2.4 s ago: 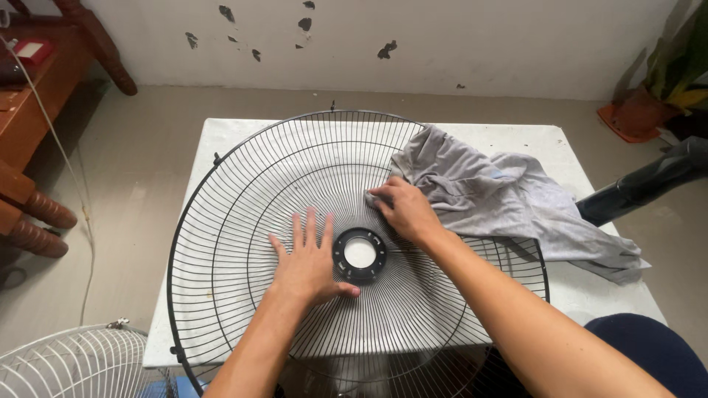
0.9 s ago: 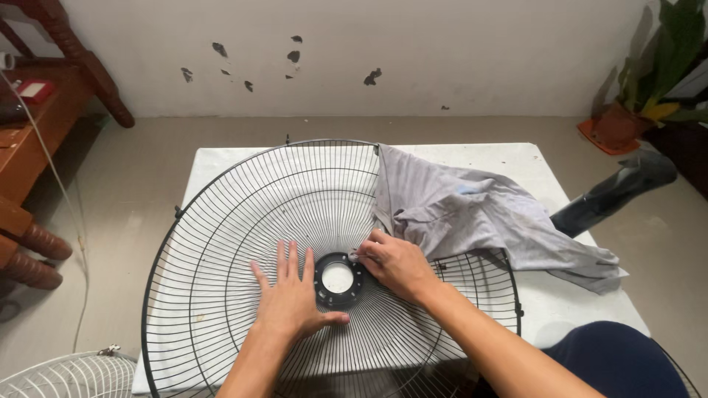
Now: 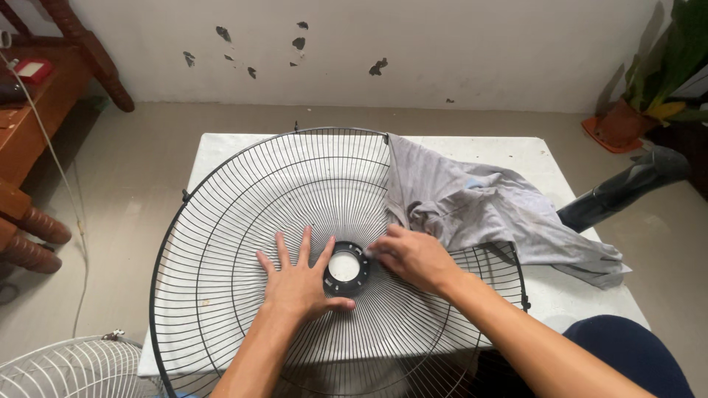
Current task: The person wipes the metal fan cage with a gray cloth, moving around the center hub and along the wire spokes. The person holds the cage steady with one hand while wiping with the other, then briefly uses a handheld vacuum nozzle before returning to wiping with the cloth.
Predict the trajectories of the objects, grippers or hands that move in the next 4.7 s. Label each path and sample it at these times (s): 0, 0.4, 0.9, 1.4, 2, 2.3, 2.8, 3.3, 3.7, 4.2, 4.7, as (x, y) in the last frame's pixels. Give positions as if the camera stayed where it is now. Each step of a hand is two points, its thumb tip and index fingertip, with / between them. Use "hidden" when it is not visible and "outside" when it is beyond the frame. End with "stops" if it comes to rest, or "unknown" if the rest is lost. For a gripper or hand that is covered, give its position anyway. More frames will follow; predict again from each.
gray cloth: (478, 205) (491, 210) (490, 207) (490, 206) (477, 205) (474, 199) (470, 200) (472, 202) (469, 201) stops
left hand: (355, 314)/(332, 240) (356, 316)/(331, 243) (359, 310)/(328, 240) (357, 308)/(313, 244) (354, 327)/(325, 248) (356, 309)/(323, 237) (348, 313)/(312, 233) stops
right hand: (382, 253)/(379, 244) (421, 240)/(424, 234) (412, 235)/(411, 233) (402, 236)/(406, 231) (375, 250)/(375, 248) (389, 241)/(382, 240) (397, 242)/(399, 238) (381, 245)/(384, 239) (391, 246)/(392, 242) (392, 253)/(390, 250) (373, 259)/(369, 253)

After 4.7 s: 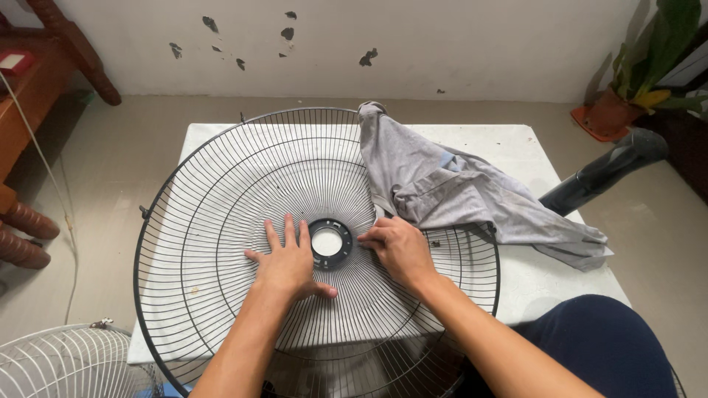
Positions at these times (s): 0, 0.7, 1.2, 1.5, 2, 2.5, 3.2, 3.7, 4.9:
gray cloth: (456, 186) (455, 187) (461, 189) (460, 188) (460, 188) (459, 188) (436, 162) (423, 174) (423, 171)
right hand: (366, 245)/(361, 240) (354, 255)/(354, 252) (402, 264)/(401, 263) (369, 258)/(367, 258) (422, 238)/(420, 240) (377, 261)/(375, 257) (434, 197)/(432, 197) (401, 235)/(391, 234) (402, 230)/(398, 230)

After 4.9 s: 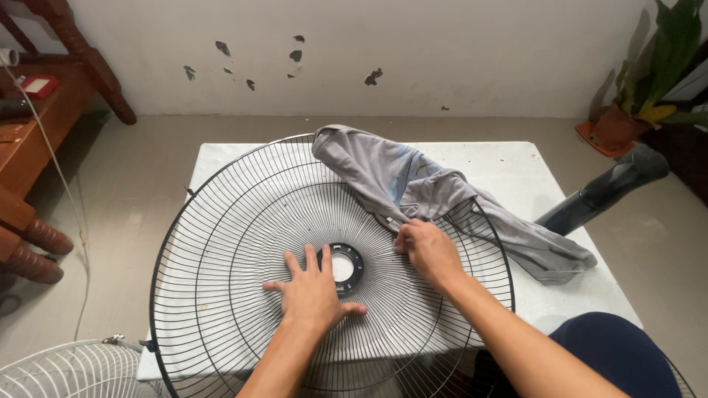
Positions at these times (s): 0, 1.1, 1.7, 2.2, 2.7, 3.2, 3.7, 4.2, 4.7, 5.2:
gray cloth: (423, 188) (423, 190) (419, 191) (418, 191) (415, 193) (422, 193) (416, 190) (421, 192) (407, 186) (411, 188)
left hand: (366, 317)/(320, 245) (365, 299)/(318, 238) (335, 323)/(317, 238) (334, 325)/(316, 240) (333, 324)/(314, 240) (335, 322)/(318, 239) (331, 324)/(313, 238) (333, 322)/(318, 236) (361, 321)/(304, 248) (371, 324)/(302, 259)
right hand: (403, 246)/(398, 246) (390, 266)/(392, 262) (394, 265)/(396, 265) (374, 264)/(374, 260) (379, 272)/(382, 266) (402, 280)/(400, 277) (370, 264)/(372, 260) (404, 285)/(405, 279) (392, 268)/(391, 261) (402, 276)/(404, 270)

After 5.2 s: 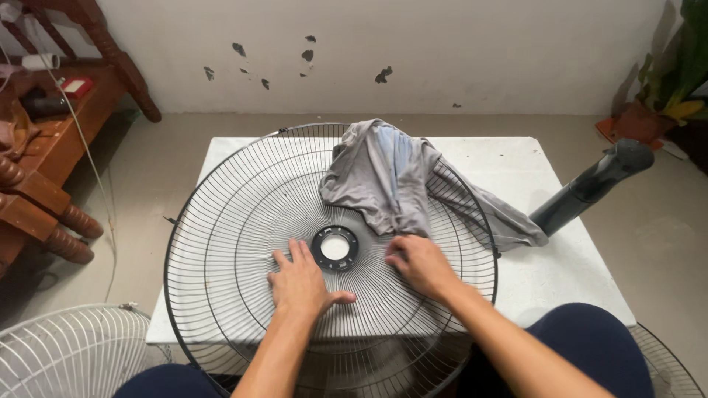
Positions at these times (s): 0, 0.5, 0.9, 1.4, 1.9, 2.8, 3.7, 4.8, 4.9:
gray cloth: (398, 177) (392, 167) (396, 167) (390, 171) (387, 169) (393, 171) (390, 169) (386, 167) (386, 165)
left hand: (354, 302)/(294, 241) (367, 296)/(306, 248) (341, 298)/(317, 219) (340, 303)/(317, 224) (338, 298)/(315, 221) stops
right hand: (387, 259)/(390, 255) (395, 239)/(400, 234) (388, 242)/(390, 236) (398, 235)/(399, 231) (392, 251)/(394, 243) (375, 255)/(375, 252) (388, 258)/(386, 246) (374, 242)/(372, 239) (368, 247)/(364, 246)

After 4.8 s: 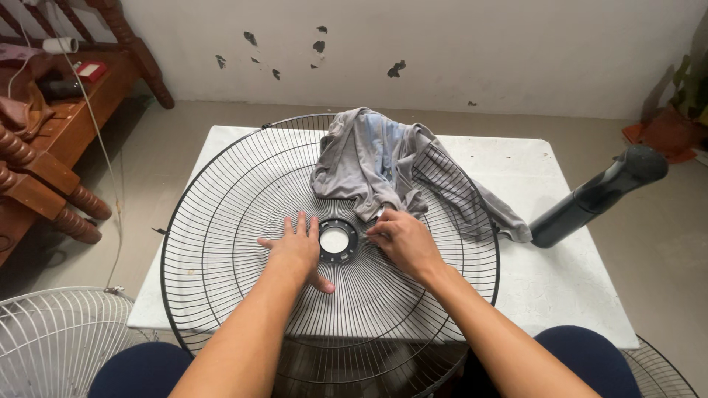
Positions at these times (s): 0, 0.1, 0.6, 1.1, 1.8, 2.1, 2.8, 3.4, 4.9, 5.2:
black wire fan cage: (334, 240) (334, 240) (333, 239) (332, 241) (334, 248) (340, 259) (316, 212) (324, 207) (329, 222) (329, 225)
gray cloth: (387, 164) (387, 161) (388, 162) (386, 172) (392, 184) (391, 204) (442, 145) (431, 155) (437, 162) (438, 165)
left hand: (331, 295)/(312, 216) (331, 295)/(312, 216) (329, 295)/(312, 215) (329, 297)/(311, 217) (332, 307)/(311, 225) (337, 319)/(318, 234) (335, 261)/(292, 200) (330, 264)/(300, 201) (334, 279)/(300, 218) (333, 281)/(309, 212)
right hand: (371, 240)/(369, 238) (365, 246)/(361, 244) (368, 248)/(363, 253) (378, 268)/(378, 265) (407, 271)/(408, 266) (395, 162)/(404, 140) (483, 110)/(492, 105) (410, 224)/(398, 198) (383, 210)/(381, 199) (402, 240)/(377, 213)

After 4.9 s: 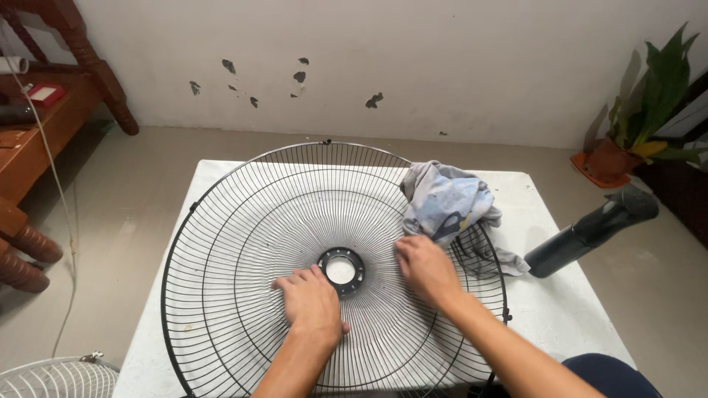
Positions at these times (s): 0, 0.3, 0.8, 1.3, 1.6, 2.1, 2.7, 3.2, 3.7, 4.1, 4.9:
gray cloth: (448, 208) (448, 211) (450, 211) (448, 213) (449, 217) (449, 216) (446, 222) (452, 219) (448, 219) (446, 215) (426, 224)
left hand: (348, 333)/(308, 267) (348, 336)/(317, 260) (350, 336)/(319, 262) (350, 337)/(320, 262) (349, 338)/(319, 261) (347, 339)/(311, 260) (345, 339)/(310, 261) (347, 339)/(310, 262) (348, 340)/(310, 262) (351, 336)/(310, 261) (344, 336)/(332, 268)
right hand: (395, 257)/(392, 244) (414, 287)/(387, 259) (416, 294)/(395, 247) (409, 305)/(392, 254) (417, 314)/(390, 266) (398, 286)/(392, 278) (400, 301)/(401, 295) (422, 294)/(433, 277) (407, 289)/(405, 282) (393, 276)/(388, 265) (386, 315)/(385, 300)

